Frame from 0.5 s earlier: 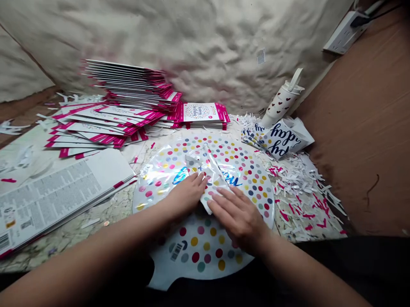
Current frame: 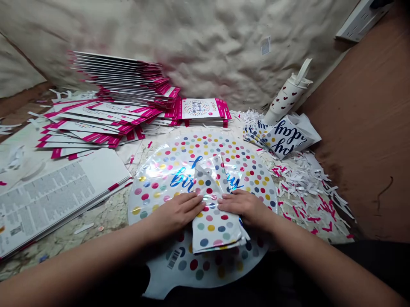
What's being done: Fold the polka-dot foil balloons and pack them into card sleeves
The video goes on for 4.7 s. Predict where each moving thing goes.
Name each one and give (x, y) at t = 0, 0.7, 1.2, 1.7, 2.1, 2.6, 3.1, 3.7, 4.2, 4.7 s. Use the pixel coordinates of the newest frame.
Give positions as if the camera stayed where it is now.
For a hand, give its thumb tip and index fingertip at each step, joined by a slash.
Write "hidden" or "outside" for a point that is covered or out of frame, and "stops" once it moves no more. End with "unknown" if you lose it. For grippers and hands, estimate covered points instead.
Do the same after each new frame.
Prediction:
polka-dot foil birthday balloon: (215, 207) (209, 177) (266, 148) (260, 134) (269, 137) stops
polka-dot foil birthday balloon: (189, 192) (189, 192) (189, 192) (189, 192) (197, 187) (202, 194) (199, 192) (200, 201) (204, 204) (207, 172)
left hand: (193, 214)/(207, 206) (197, 184)/(192, 183) (242, 205)/(244, 206) (227, 237)/(257, 230) (228, 253)/(232, 260) (228, 231)/(221, 230) (157, 251)/(179, 228) (139, 270)/(141, 258) (144, 224)/(162, 212) (155, 172)/(154, 173)
right hand: (229, 212)/(218, 209) (196, 180)/(195, 165) (280, 162)/(281, 145) (263, 135)/(268, 128) (264, 145)/(262, 141) (240, 239)/(229, 230) (236, 222)/(234, 228) (251, 252)/(234, 237) (263, 247)/(249, 216) (271, 186)/(267, 190)

